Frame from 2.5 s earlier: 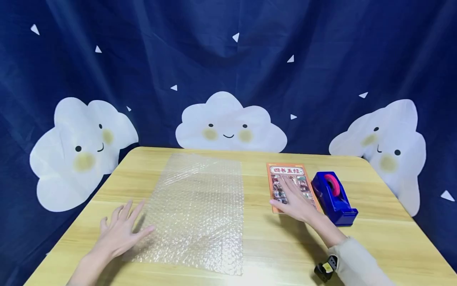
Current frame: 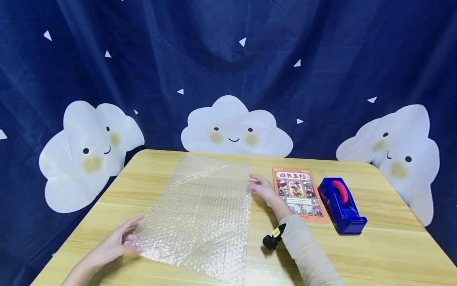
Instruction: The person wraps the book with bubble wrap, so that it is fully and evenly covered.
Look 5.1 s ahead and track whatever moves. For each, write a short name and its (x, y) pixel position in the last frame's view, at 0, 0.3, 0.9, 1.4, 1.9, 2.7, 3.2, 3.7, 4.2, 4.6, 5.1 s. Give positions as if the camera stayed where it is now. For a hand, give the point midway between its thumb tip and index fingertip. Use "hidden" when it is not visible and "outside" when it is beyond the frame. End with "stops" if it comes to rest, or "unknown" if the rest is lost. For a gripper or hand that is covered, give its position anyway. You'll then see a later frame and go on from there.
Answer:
right hand: (248, 182) (246, 185) (249, 188) (250, 191) (252, 192) (254, 195) (255, 197) (256, 198) (256, 200) stops

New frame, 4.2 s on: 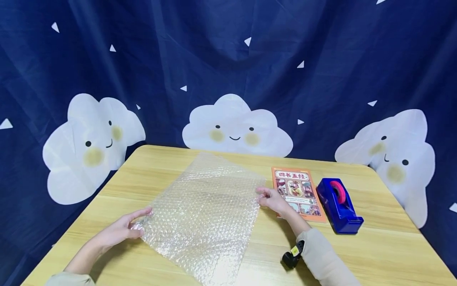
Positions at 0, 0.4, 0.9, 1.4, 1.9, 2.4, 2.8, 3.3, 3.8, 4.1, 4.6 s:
left hand: (145, 222) (147, 221) (147, 225) (148, 225) (144, 224) (160, 208) (202, 200) (235, 195) (251, 192) (260, 192) (272, 197)
right hand: (256, 197) (258, 199) (259, 199) (260, 198) (256, 198) (258, 199) (270, 198) (281, 198) (291, 197) (293, 199) (295, 199)

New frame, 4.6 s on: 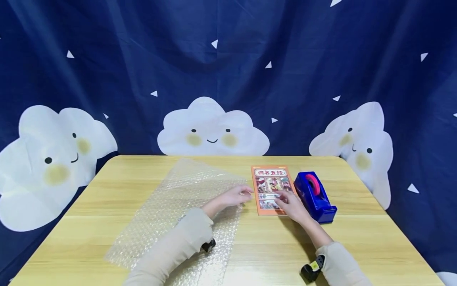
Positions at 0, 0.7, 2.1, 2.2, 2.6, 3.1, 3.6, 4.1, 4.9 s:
orange illustrated book: (273, 189) (273, 189) (272, 191) (272, 191) (270, 184) (267, 183) (259, 185) (247, 184) (223, 190)
left hand: (252, 196) (260, 200) (261, 196) (261, 194) (257, 185) (249, 183) (241, 186) (228, 186) (206, 196)
right hand: (274, 196) (279, 197) (283, 197) (283, 198) (282, 194) (282, 191) (276, 192) (264, 189) (240, 193)

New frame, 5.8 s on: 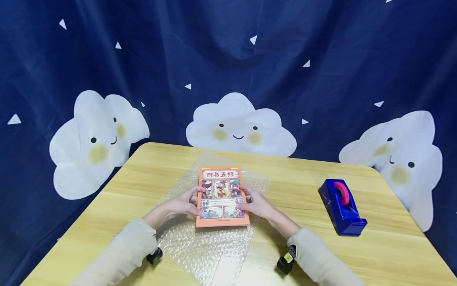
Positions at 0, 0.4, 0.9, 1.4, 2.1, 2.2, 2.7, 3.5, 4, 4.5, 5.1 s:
orange illustrated book: (221, 195) (215, 197) (212, 200) (214, 202) stops
left hand: (202, 203) (196, 207) (193, 210) (195, 212) stops
right hand: (236, 196) (230, 198) (226, 199) (228, 201) (230, 202) (230, 203) (230, 212) (229, 250) (233, 259) (232, 257) (230, 235)

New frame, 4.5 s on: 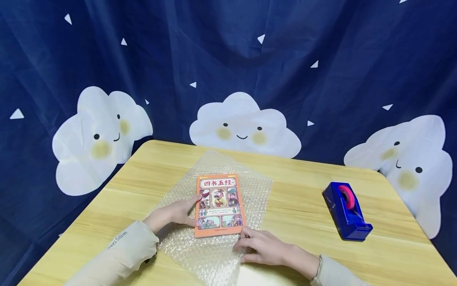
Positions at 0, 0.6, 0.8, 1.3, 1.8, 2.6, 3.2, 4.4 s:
right hand: (235, 259) (233, 236) (232, 227) (234, 229) (229, 218) (227, 220) (225, 217) (223, 214)

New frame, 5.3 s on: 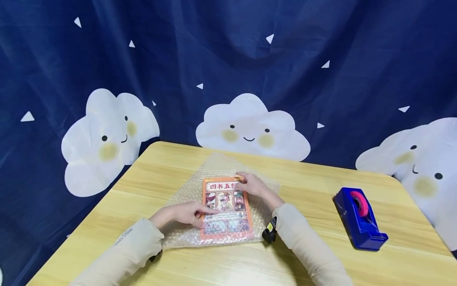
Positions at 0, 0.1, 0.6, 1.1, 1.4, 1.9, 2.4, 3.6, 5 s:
right hand: (233, 180) (235, 177) (240, 166) (243, 165) (244, 163) (230, 168) (221, 174) (223, 207) (229, 207)

